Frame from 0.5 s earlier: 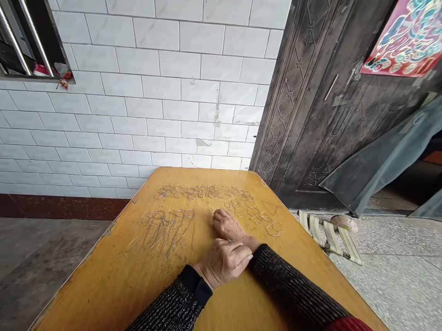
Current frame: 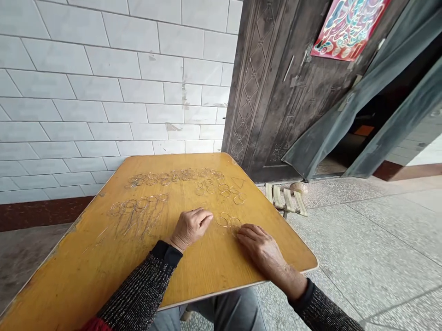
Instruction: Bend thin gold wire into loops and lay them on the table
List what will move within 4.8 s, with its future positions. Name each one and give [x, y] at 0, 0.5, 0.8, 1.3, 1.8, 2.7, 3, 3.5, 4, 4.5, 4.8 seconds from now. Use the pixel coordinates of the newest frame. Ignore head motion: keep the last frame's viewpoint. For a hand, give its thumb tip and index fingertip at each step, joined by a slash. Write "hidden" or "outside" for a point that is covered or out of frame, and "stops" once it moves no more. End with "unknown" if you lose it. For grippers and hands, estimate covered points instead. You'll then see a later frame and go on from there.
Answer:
thin gold wire with loop: [225, 220] [232, 220] [231, 220] [231, 220] [234, 224] [194, 207] [192, 206] [194, 208] [194, 211] [191, 211] [189, 210]
left hand: [210, 216]/[211, 219] [209, 217]/[210, 221] [208, 215]/[208, 219] [206, 215]/[207, 218] [208, 210]/[208, 215] [196, 206]/[195, 209] [191, 206]/[190, 210] [186, 204]/[186, 208] [190, 207]/[190, 207] [186, 205]/[185, 203] [180, 200]/[178, 198]
right hand: [241, 239]/[234, 239] [247, 237]/[240, 235] [250, 225]/[244, 225] [249, 220]/[247, 223] [239, 216]/[239, 221] [201, 199]/[201, 197] [198, 207]/[200, 211] [202, 205]/[203, 210] [200, 209]/[200, 213] [199, 215]/[200, 219] [201, 213]/[200, 221]

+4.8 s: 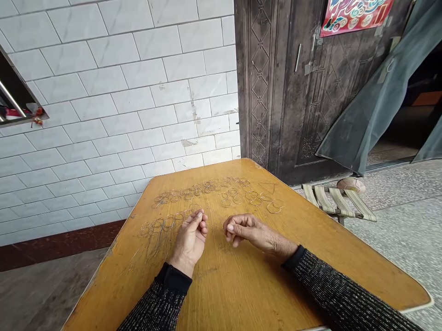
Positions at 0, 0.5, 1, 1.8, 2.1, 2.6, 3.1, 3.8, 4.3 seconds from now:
left hand: [204, 215]/[202, 212] [211, 218]/[210, 216] [207, 216]/[207, 213] [202, 214]/[202, 211] [209, 217]/[209, 214] [211, 216]/[213, 211] [216, 219]/[218, 219] [212, 216]/[213, 222] [218, 223]/[219, 218]
right hand: [229, 227]/[231, 237] [227, 236]/[224, 239] [228, 244]/[221, 242] [227, 250]/[215, 244] [227, 225]/[224, 238] [227, 242]/[225, 245] [224, 243]/[223, 247] [224, 222]/[228, 230] [223, 224]/[228, 233]

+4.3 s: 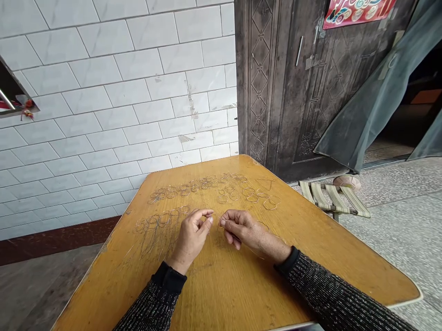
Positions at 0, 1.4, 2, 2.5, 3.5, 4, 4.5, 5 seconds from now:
left hand: [213, 219]/[214, 214] [207, 220]/[214, 213] [211, 223]/[218, 219] [210, 222]/[214, 223] [206, 219]/[210, 220] [205, 222]/[210, 222] [206, 216]/[210, 215] [205, 214]/[206, 216]
right hand: [218, 221]/[223, 229] [220, 225]/[221, 223] [219, 228]/[221, 226] [220, 227]/[217, 220] [218, 229]/[223, 233] [220, 226]/[222, 228] [220, 222]/[223, 225] [216, 227]/[219, 229]

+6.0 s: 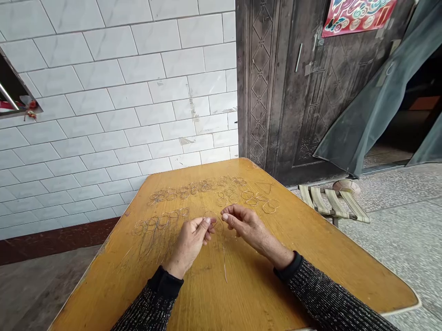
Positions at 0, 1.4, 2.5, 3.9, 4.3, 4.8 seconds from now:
thin gold wire with loop: [221, 227] [225, 234] [221, 236] [231, 236] stops
left hand: [211, 219]/[216, 225] [215, 219]/[214, 217] [232, 236]/[230, 238] [236, 252]/[225, 248] [230, 236]/[233, 245] [233, 243]/[232, 248]
right hand: [222, 216]/[222, 220] [221, 215]/[224, 221] [224, 215]/[229, 222] [229, 211]/[235, 217] stops

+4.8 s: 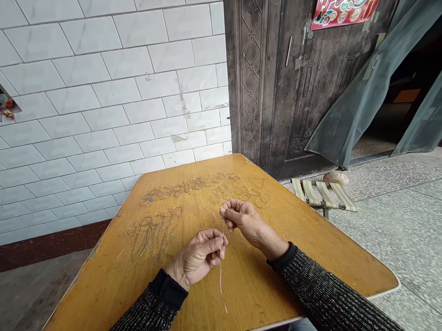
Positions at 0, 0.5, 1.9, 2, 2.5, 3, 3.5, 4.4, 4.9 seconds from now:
thin gold wire with loop: [223, 234] [224, 233] [224, 231] [223, 232] [217, 226] [216, 229] [216, 232] [220, 230] [221, 233]
left hand: [224, 240]/[224, 245] [226, 243]/[224, 244] [228, 242]/[227, 241] [228, 243]/[225, 241] [222, 238]/[220, 239] [208, 222]/[210, 219] [209, 221]/[208, 228] [210, 228]/[206, 219] [211, 224]/[205, 224]
right hand: [219, 209]/[226, 215] [221, 207]/[226, 214] [223, 206]/[228, 211] [221, 206]/[226, 212] [219, 206]/[221, 216] [213, 215]/[219, 222] stops

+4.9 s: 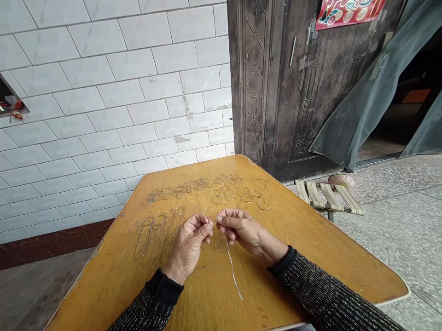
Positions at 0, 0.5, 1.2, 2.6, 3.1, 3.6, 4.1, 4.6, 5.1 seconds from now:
thin gold wire with loop: [224, 234] [221, 227] [222, 229] [169, 233] [180, 224] stops
coiled gold wire loops: hidden hidden hidden hidden [264, 237] [264, 237] [265, 239] [256, 245] [245, 244]
left hand: [214, 225]/[208, 224] [207, 221]/[203, 219] [228, 244]/[224, 242] [177, 232]/[178, 234] [227, 232]/[229, 236] [233, 241]/[236, 245] [231, 241]/[236, 247] [235, 243]/[243, 242] [238, 244]/[242, 241]
right hand: [216, 218]/[221, 225] [215, 217]/[219, 221] [218, 212]/[222, 216] [221, 214]/[224, 215] [245, 196]/[246, 197] [258, 217]/[256, 220] [257, 222]/[254, 223] [258, 214]/[258, 216] [247, 208]/[252, 212]

